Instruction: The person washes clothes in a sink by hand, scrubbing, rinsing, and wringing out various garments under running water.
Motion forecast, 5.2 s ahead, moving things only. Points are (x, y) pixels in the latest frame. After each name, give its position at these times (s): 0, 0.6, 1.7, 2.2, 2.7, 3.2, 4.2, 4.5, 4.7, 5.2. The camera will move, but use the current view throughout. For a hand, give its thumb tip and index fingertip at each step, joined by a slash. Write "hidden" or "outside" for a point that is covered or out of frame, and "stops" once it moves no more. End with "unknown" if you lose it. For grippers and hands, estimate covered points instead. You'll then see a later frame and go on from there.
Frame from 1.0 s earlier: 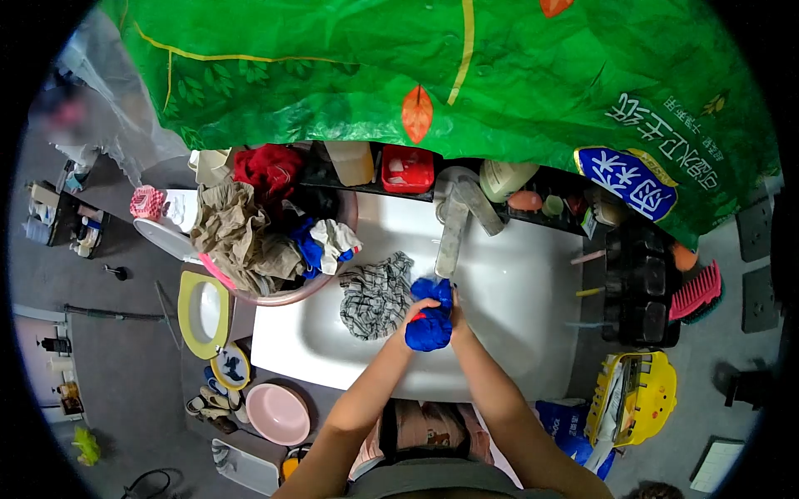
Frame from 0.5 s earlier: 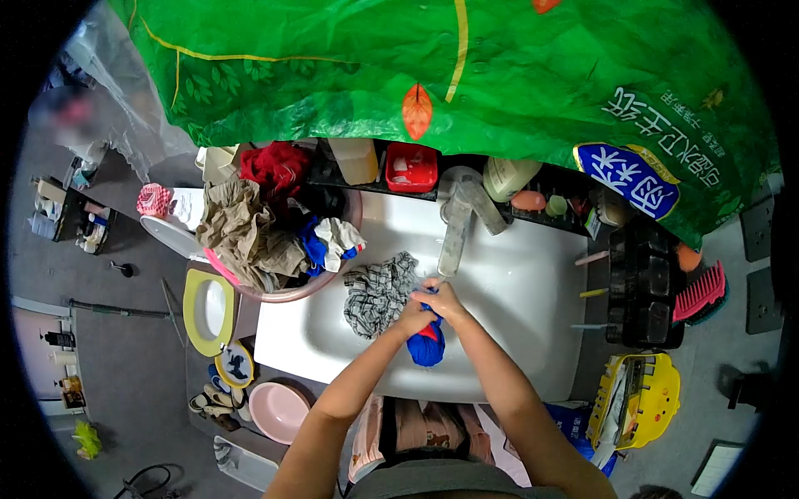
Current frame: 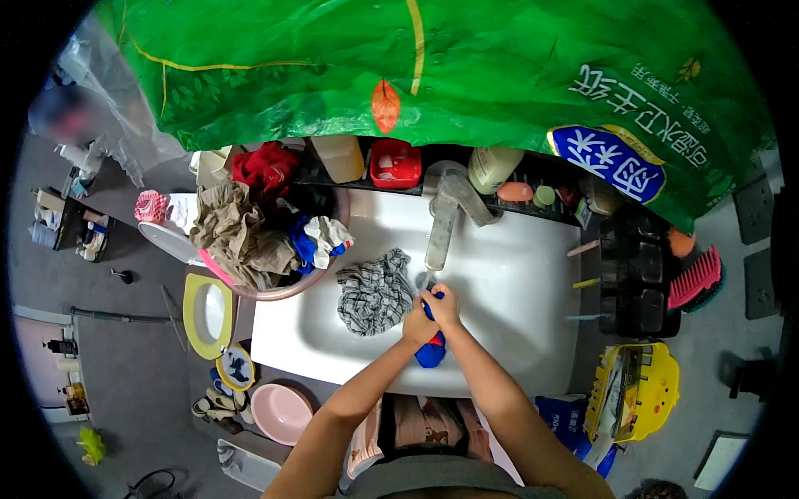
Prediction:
blue garment with red trim: (431, 337) (500, 315) (490, 306) stops
gray checked cloth: (373, 293) (380, 288) (420, 293) (419, 291) (410, 287) (410, 282) (424, 299) (427, 311) (425, 311) (417, 332)
left hand: (444, 315)/(425, 301) (375, 305)/(358, 284) (419, 292)/(427, 290) (396, 286)/(430, 280) (412, 281)/(427, 276) (416, 276)/(430, 277) (418, 281)/(433, 282) (418, 311)/(444, 309) (430, 322)/(429, 316) (437, 316)/(419, 295)
right hand: (424, 290)/(430, 290) (495, 314)/(519, 296) (424, 301)/(432, 285) (432, 301)/(430, 296) (433, 315)/(442, 298) (441, 315)/(454, 298) (449, 285)/(417, 286) (456, 275)/(429, 275) (425, 283)/(425, 279) (426, 282)/(421, 283)

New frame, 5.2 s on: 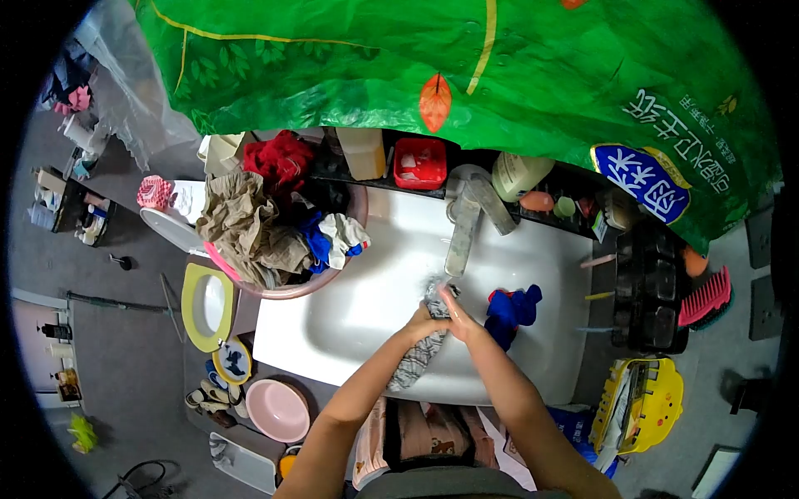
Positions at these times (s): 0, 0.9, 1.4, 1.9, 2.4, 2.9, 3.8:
gray checked cloth: (424, 337) (421, 340) (474, 318) (518, 312) stops
round metal drain stopper: hidden hidden (514, 224) (514, 224) (509, 238) (435, 285) (434, 285)
left hand: (449, 322)/(430, 300) (444, 321)/(428, 308) (482, 282)/(498, 290) (423, 293)/(431, 292) (427, 298)/(435, 295) (396, 318)/(404, 315) (383, 321)/(390, 318)
right hand: (441, 288)/(435, 288) (427, 286)/(434, 291) (480, 322)/(499, 303) (510, 280)/(528, 266) (495, 245)/(517, 235) (432, 295)/(447, 283) (435, 293)/(442, 275)

